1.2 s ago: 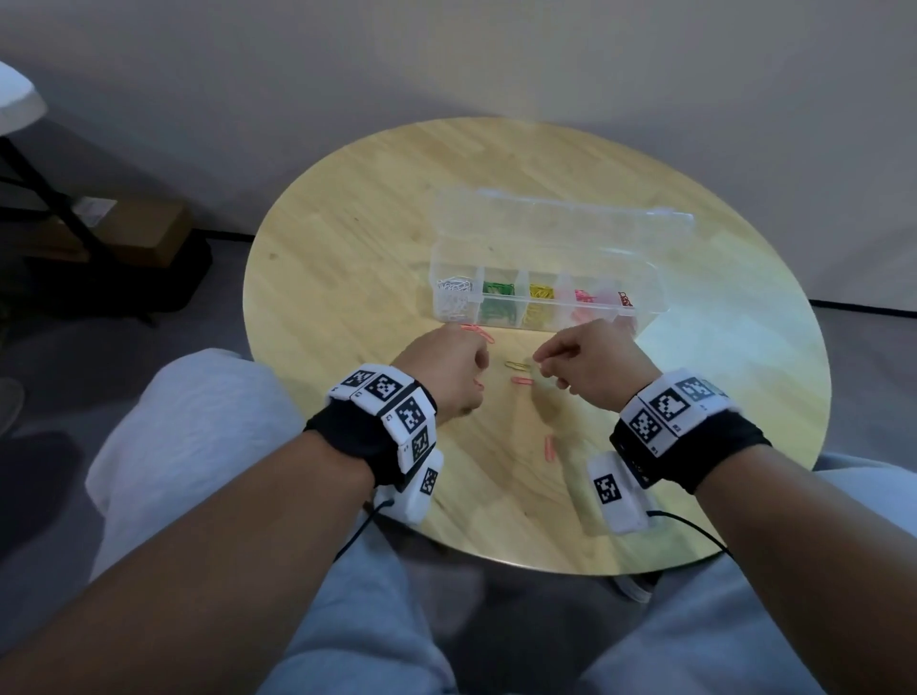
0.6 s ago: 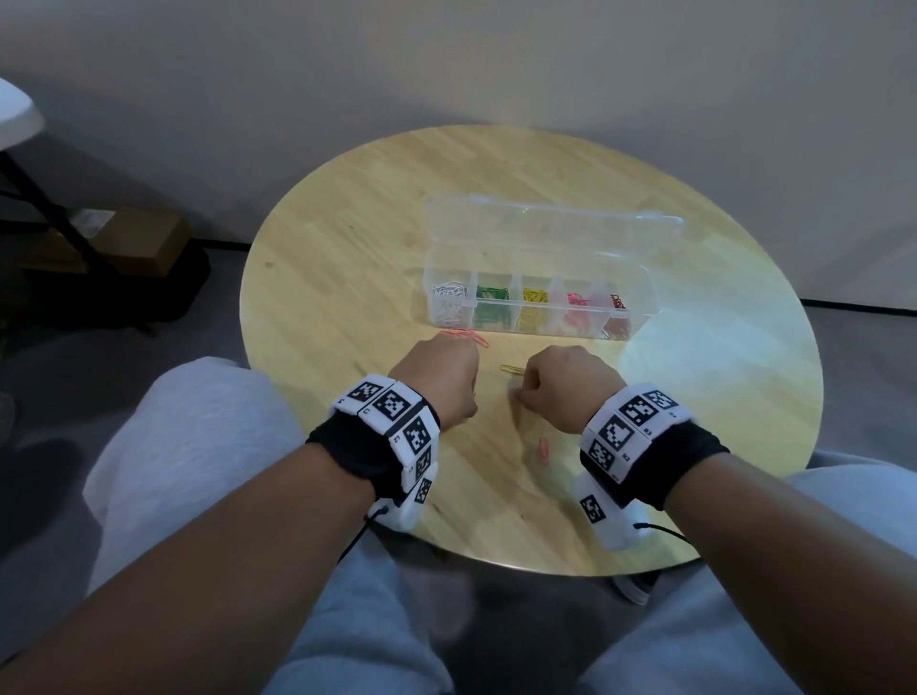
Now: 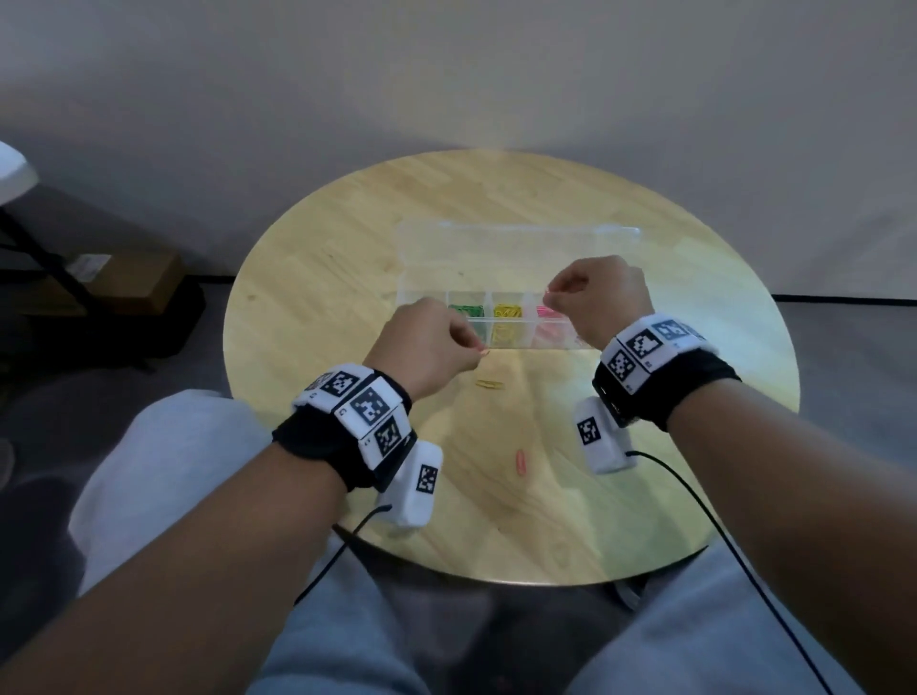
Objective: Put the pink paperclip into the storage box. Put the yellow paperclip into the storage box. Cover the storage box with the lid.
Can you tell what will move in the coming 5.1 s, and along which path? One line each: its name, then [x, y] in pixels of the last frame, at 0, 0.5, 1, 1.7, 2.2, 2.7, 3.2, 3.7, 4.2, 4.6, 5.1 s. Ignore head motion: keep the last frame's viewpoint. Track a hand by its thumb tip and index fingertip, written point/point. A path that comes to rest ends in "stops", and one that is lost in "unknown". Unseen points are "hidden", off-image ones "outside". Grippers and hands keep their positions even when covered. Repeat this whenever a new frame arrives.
pink paperclip: [440, 351] [440, 351] [440, 351] [419, 352] [403, 353] hidden hidden hidden hidden hidden hidden
left hand: [482, 354]/[482, 356] [563, 306]/[567, 286] [410, 373]/[433, 352] [415, 382]/[409, 381] [400, 367]/[397, 369] [401, 304]/[390, 301] [475, 350]/[473, 359] [570, 284]/[550, 279] [409, 389]/[399, 391] [425, 406]/[422, 403] [503, 336]/[501, 327]
right hand: [544, 297]/[547, 294] [559, 419]/[543, 414] [522, 461]/[506, 462] [488, 356]/[470, 361] [449, 364]/[473, 364] [490, 346]/[508, 364] [564, 274]/[547, 297] [584, 254]/[572, 273] [493, 381]/[480, 378] [504, 371]/[509, 373] [552, 282]/[549, 271]

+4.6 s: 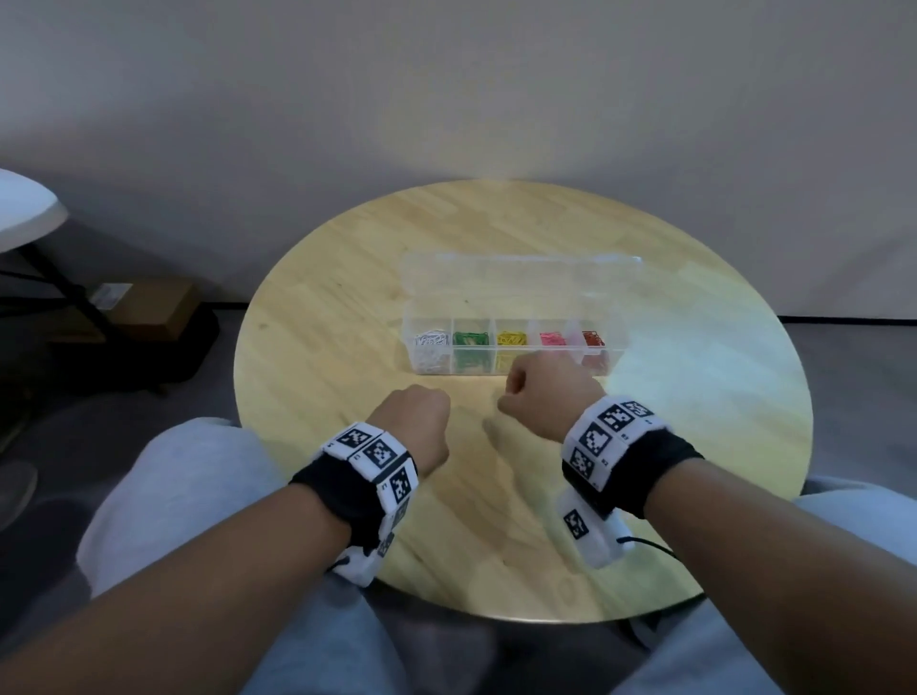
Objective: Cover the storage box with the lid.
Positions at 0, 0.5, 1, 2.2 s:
clear storage box lid: [520, 277] [520, 277] [520, 277] [521, 315]
left hand: [429, 434]/[427, 431] [507, 364]/[504, 356] [541, 308]/[552, 298] [468, 359]/[450, 331]
right hand: [508, 399]/[513, 400] [555, 310]/[552, 299] [647, 312]/[639, 295] [588, 347]/[587, 325]

